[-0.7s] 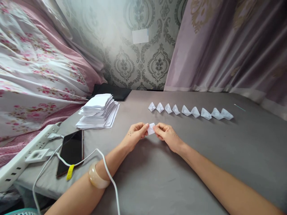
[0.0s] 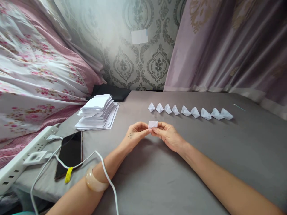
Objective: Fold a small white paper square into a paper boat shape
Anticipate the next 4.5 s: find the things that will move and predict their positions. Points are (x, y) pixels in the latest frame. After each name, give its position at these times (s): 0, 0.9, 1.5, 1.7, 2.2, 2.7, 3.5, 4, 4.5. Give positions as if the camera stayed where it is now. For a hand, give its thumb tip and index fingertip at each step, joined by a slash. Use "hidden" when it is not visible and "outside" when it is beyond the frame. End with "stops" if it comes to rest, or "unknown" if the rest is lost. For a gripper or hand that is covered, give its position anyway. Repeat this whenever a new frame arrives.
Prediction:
small folded white paper: (153, 125) (151, 132) (151, 132) (151, 132) stops
left hand: (153, 129)/(150, 129) (150, 134)/(150, 136) (149, 133)/(148, 135) (149, 133)/(149, 133) (151, 130)/(149, 130) (153, 128)/(148, 136) (152, 129)/(148, 137) (151, 132)/(152, 133) (150, 134)/(151, 134)
right hand: (153, 128)/(152, 126) (155, 134)/(153, 136) (155, 131)/(158, 135) (154, 132)/(157, 134) (154, 130)/(155, 130) (153, 127)/(154, 134) (150, 132)/(156, 138) (153, 134)/(150, 134) (159, 135)/(154, 131)

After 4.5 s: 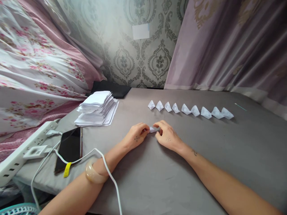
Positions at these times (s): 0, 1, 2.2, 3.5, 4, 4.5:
left hand: (149, 131)/(151, 132) (150, 131)/(152, 132) (146, 130)/(146, 130) (142, 131)/(148, 133) (146, 129)/(145, 132) (144, 133)/(149, 131)
right hand: (159, 133)/(153, 128) (155, 131)/(152, 133) (158, 129)/(157, 128) (156, 129)/(153, 131) (155, 130)/(156, 134) (155, 132)/(154, 135)

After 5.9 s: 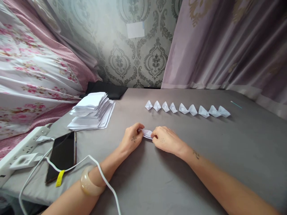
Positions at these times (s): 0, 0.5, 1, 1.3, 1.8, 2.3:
small folded white paper: (148, 134) (140, 126) (144, 129) (145, 131) (146, 129) (139, 130)
left hand: (140, 132)/(144, 129) (141, 123)/(142, 125) (143, 125)/(144, 125) (145, 128)/(146, 127) (149, 129)/(147, 129) (143, 125)/(141, 127)
right hand: (158, 138)/(155, 143) (146, 136)/(141, 135) (146, 135)/(146, 137) (149, 133)/(149, 139) (147, 131)/(149, 137) (142, 140)/(142, 140)

